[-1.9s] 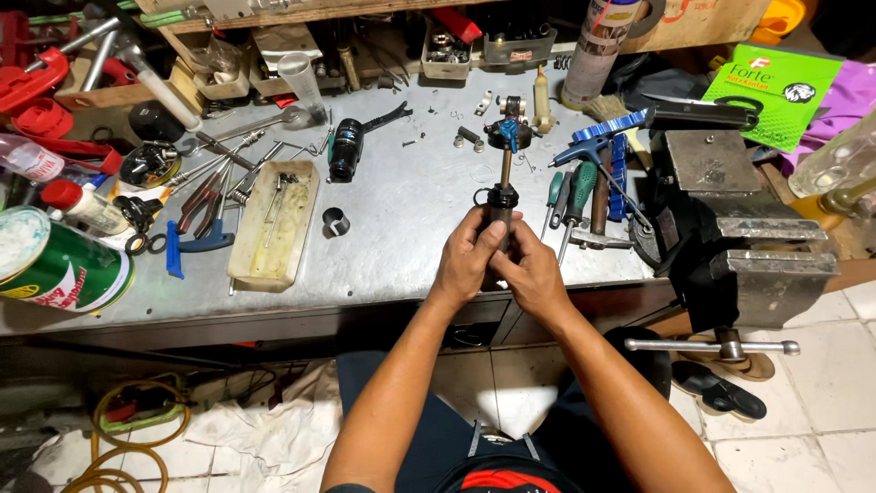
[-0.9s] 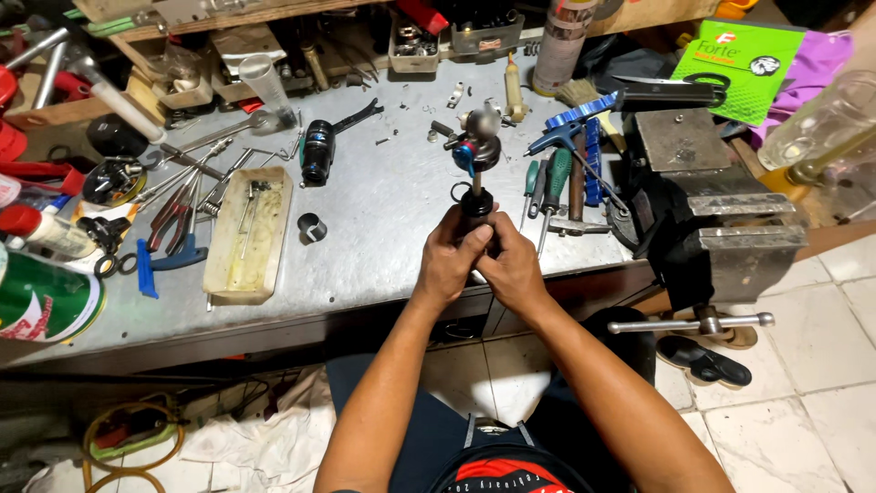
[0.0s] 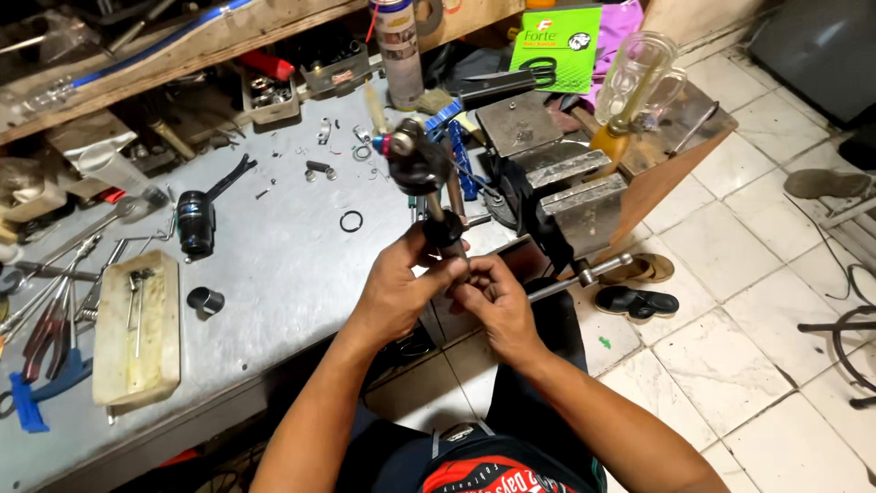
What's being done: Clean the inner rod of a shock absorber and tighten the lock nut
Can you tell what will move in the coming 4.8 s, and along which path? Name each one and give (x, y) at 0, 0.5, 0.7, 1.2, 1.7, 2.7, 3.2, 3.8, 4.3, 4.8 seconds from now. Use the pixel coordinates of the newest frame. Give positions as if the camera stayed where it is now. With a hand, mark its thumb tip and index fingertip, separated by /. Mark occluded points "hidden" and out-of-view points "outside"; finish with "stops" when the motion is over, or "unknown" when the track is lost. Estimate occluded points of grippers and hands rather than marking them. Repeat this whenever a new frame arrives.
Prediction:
black shock absorber with metal rod: (437, 212) (542, 112) (548, 107) (554, 126) (558, 129) (557, 135) (583, 123) (598, 129) (595, 123) (575, 132)
steel vise handle: (575, 279) (572, 278) (573, 277) (576, 276) (583, 274) (593, 270) (578, 277) (629, 250) (611, 244) (611, 251)
left hand: (463, 259)/(461, 236) (568, 163)/(570, 123) (574, 158)/(578, 117) (577, 171)/(577, 132) (579, 175)/(577, 139) (584, 170)/(578, 150) (580, 172)/(565, 126) (595, 171)/(568, 115) (598, 160)/(585, 112) (601, 155)/(579, 111)
right hand: (458, 284)/(459, 267) (583, 300)/(580, 277) (602, 283)/(604, 259) (610, 267)/(608, 254) (626, 264)/(625, 253) (588, 291)/(569, 300) (609, 266)/(610, 265) (683, 224)/(676, 214) (635, 224)/(644, 258) (621, 222)/(622, 263)

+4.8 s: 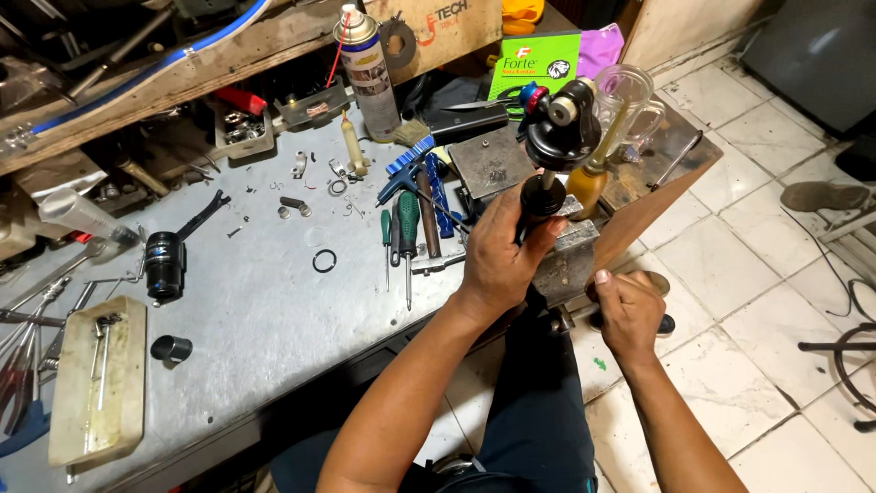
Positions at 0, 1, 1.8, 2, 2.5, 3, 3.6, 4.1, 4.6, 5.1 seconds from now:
silver open-end wrench: (55, 271) (55, 271) (79, 256) (102, 253) (54, 241) (94, 300) (409, 374) (477, 370) (654, 246) (645, 231)
steel vise handle: (586, 311) (573, 323) stops
left hand: (567, 220)/(544, 172) (509, 372)/(514, 345) (70, 259)/(68, 254) (92, 251)/(93, 246) (30, 245)/(37, 238) (127, 330)/(130, 327) (393, 397)/(400, 350) (461, 370)/(479, 329) (514, 251)/(512, 188) (550, 223)/(545, 169)
right hand: (601, 270)/(604, 311) (570, 422)/(558, 405) unknown

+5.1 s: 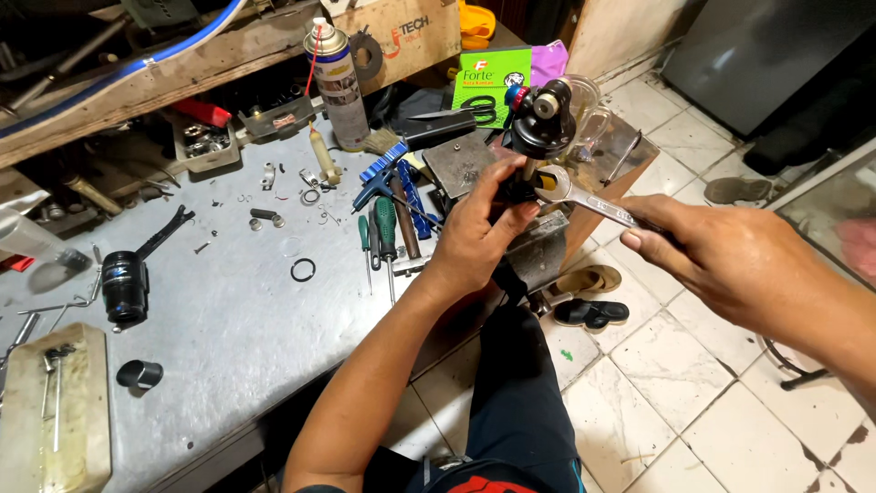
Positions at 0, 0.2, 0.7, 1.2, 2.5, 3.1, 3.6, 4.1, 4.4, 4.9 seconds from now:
silver open-end wrench: (609, 210) (669, 249) (595, 280) (626, 240) (594, 206) (612, 209) (616, 209) (618, 204) (616, 202) (620, 191)
left hand: (530, 206)/(521, 160) (523, 288)/(524, 252) (536, 342)/(527, 350) (490, 226)/(490, 183) (504, 197)/(517, 159) (549, 168)/(542, 177) (557, 179)/(541, 177) (548, 165)/(532, 186) stops
right hand: (636, 241)/(631, 214) (658, 270)/(650, 268) (584, 332)/(583, 302) (646, 266)/(644, 221) (608, 234)/(599, 183) (654, 238)/(662, 204) (643, 229)/(695, 248) (637, 222)/(692, 240) (631, 217)/(690, 235) (641, 214)/(689, 229)

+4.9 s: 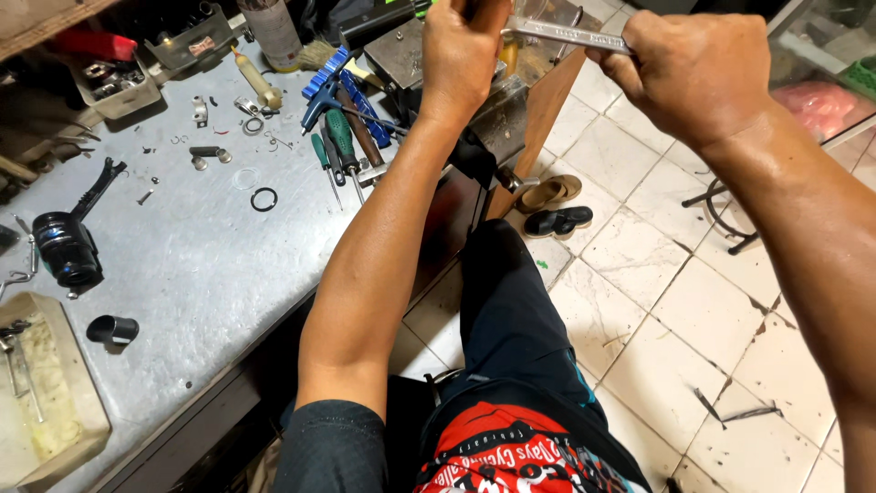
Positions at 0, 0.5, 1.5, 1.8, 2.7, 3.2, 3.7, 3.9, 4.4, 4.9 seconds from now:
black shock absorber with metal rod: (475, 11) (479, 21) (484, 34) (491, 31) (498, 32) (484, 38) (470, 38) (473, 44) (497, 44) (501, 65)
silver open-end wrench: (582, 37) (580, 42) outside (607, 23) (578, 57) (567, 44) outside outside outside outside
left hand: outside/(500, 25) outside/(498, 8) (513, 34)/(487, 23) (511, 37)/(485, 3) (504, 57)/(480, 23) (507, 46)/(477, 21) outside/(498, 19) outside/(525, 4) outside/(514, 12) (514, 45)/(489, 47)
right hand: (605, 58)/(651, 62) (600, 34)/(646, 45) outside (633, 63)/(635, 80) (628, 79)/(613, 33) (609, 53)/(601, 13) outside outside outside (292, 37)/outside

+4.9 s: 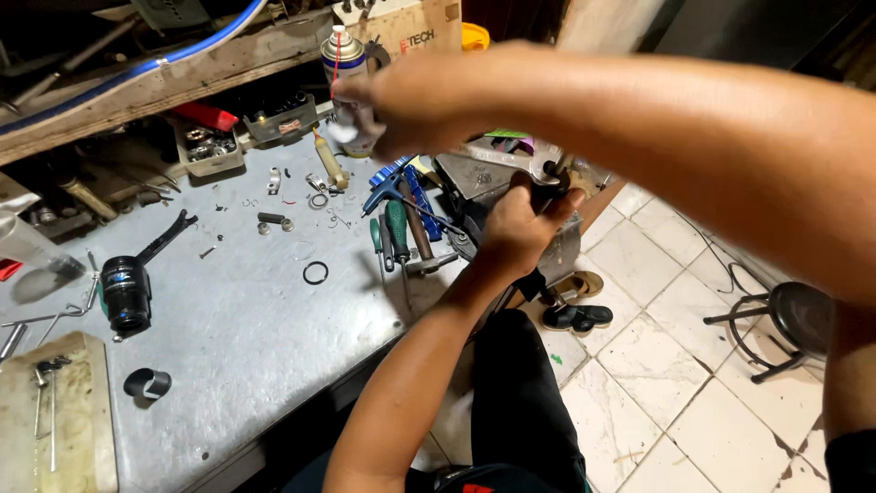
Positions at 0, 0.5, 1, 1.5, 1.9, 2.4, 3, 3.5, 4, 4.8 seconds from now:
black shock absorber with metal rod: (550, 181) (546, 159) (540, 165) (544, 167) (542, 174) (549, 175) stops
silver open-end wrench: (359, 130) (527, 267) (600, 270) (552, 385) (532, 407) (531, 405) (528, 402) (524, 400) (416, 266) (449, 172)
left hand: (580, 193)/(551, 181) (544, 203)/(544, 149) (552, 205)/(540, 161) (562, 193)/(554, 165) (570, 202)/(550, 170) (555, 193)/(563, 173) (553, 195)/(564, 163) (500, 439)/(499, 407) (392, 317)/(391, 329) (462, 183)/(451, 173)
right hand: (386, 165)/(335, 96) (528, 442)/(485, 387) (646, 328)/(623, 310) (582, 389)/(565, 406) (543, 388)/(534, 408) (539, 385)/(527, 401) (533, 381)/(525, 397) (535, 366)/(527, 389) (509, 385)/(505, 391) (512, 378)/(510, 387)

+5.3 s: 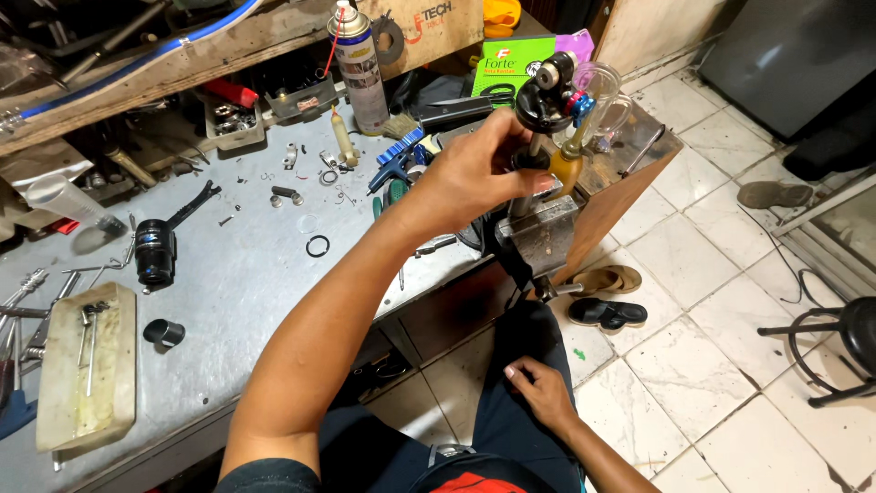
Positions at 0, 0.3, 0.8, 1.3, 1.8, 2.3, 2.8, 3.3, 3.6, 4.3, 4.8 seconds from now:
left hand: (548, 184)/(529, 154) (541, 177)/(532, 145) (546, 178)/(535, 147) (532, 149)/(552, 140) (525, 149)/(544, 139) (536, 145)/(548, 143) (523, 154)/(538, 134) (522, 145)/(547, 142) (516, 146)/(543, 138) (491, 136)/(521, 129) (500, 147)/(523, 135)
right hand: (508, 371)/(508, 378) (507, 368)/(507, 376) (508, 368)/(508, 375) (514, 367)/(513, 374) (525, 371)/(523, 381) (548, 376)/(543, 385) (552, 374)/(545, 384) (539, 371)/(538, 380) (522, 358)/(518, 361) (510, 168)/(540, 139) (538, 173)/(553, 136)

